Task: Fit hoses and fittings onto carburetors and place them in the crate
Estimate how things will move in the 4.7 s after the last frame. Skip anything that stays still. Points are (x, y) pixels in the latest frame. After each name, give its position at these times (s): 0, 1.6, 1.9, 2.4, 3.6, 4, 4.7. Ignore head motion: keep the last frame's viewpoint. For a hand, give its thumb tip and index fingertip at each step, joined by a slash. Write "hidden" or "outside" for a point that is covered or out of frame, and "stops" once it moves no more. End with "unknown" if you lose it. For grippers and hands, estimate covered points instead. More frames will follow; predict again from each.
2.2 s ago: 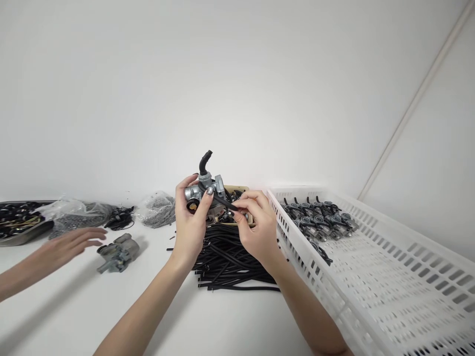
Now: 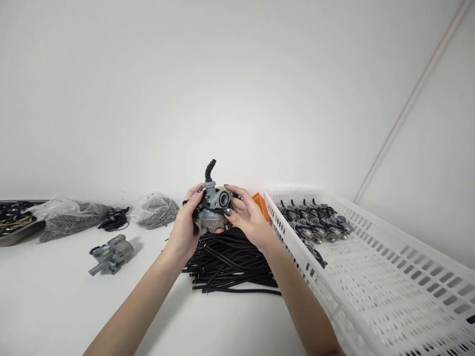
grey metal carburetor with black hose: (212, 209) (212, 219) (217, 224) (410, 298) (327, 247) (325, 252) (325, 252)
left hand: (206, 190)/(210, 186) (201, 183)/(225, 188) (190, 192)/(209, 179) (214, 199)/(223, 183) (231, 216)/(237, 198) (196, 194)/(205, 183) (181, 192)/(195, 186)
right hand: (224, 211)/(224, 189) (212, 239)/(222, 189) (209, 248)/(225, 202) (406, 322)/(426, 280) (322, 239)/(325, 230) (277, 215)/(271, 207) (234, 223)/(235, 218)

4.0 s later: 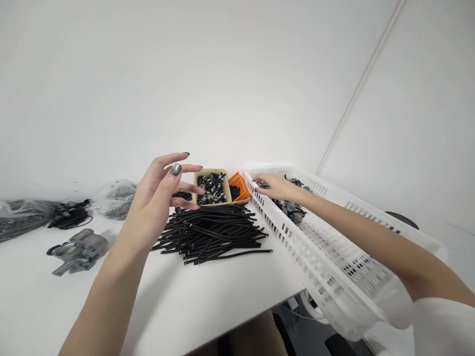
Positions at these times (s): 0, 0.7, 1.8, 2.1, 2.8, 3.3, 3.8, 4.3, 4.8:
grey metal carburetor: (80, 251) (80, 251) (80, 251) (83, 250) (108, 273) (126, 272) (199, 195) (211, 189) (201, 184)
metal cap fitting with curved black rubber sleeve: hidden hidden (227, 170) (227, 170) (230, 169) (228, 168) (227, 169) (250, 165) (237, 165)
left hand: (183, 166)/(189, 157) (168, 163)/(179, 159) (215, 219)/(213, 217) (91, 256)/(76, 259) (103, 267)/(89, 282) (135, 271)/(116, 260) (207, 202)/(190, 189) (223, 196)/(207, 176) (213, 193)/(195, 173)
right hand: (257, 189)/(251, 183) (216, 202)/(216, 198) (226, 172)/(226, 170) (227, 172)/(225, 171) (232, 168)/(230, 167) (228, 169)/(226, 168) (233, 162)/(232, 160) (253, 158)/(252, 155) (242, 162)/(244, 160)

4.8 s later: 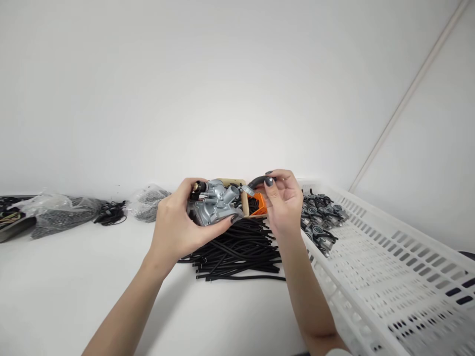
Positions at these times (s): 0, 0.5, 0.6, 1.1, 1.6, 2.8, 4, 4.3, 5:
grey metal carburetor: (216, 203) (218, 208) (218, 208) (217, 211) (221, 212) (226, 210) stops
left hand: (228, 213)/(211, 189) (232, 222)/(216, 195) (232, 221)/(216, 196) (231, 221)/(217, 195) (231, 221)/(218, 197) (234, 219)/(219, 197) stops
right hand: (261, 181)/(264, 178) (247, 195)/(253, 186) (246, 196)/(247, 187) (245, 194)/(233, 192) (246, 193)/(234, 195) stops

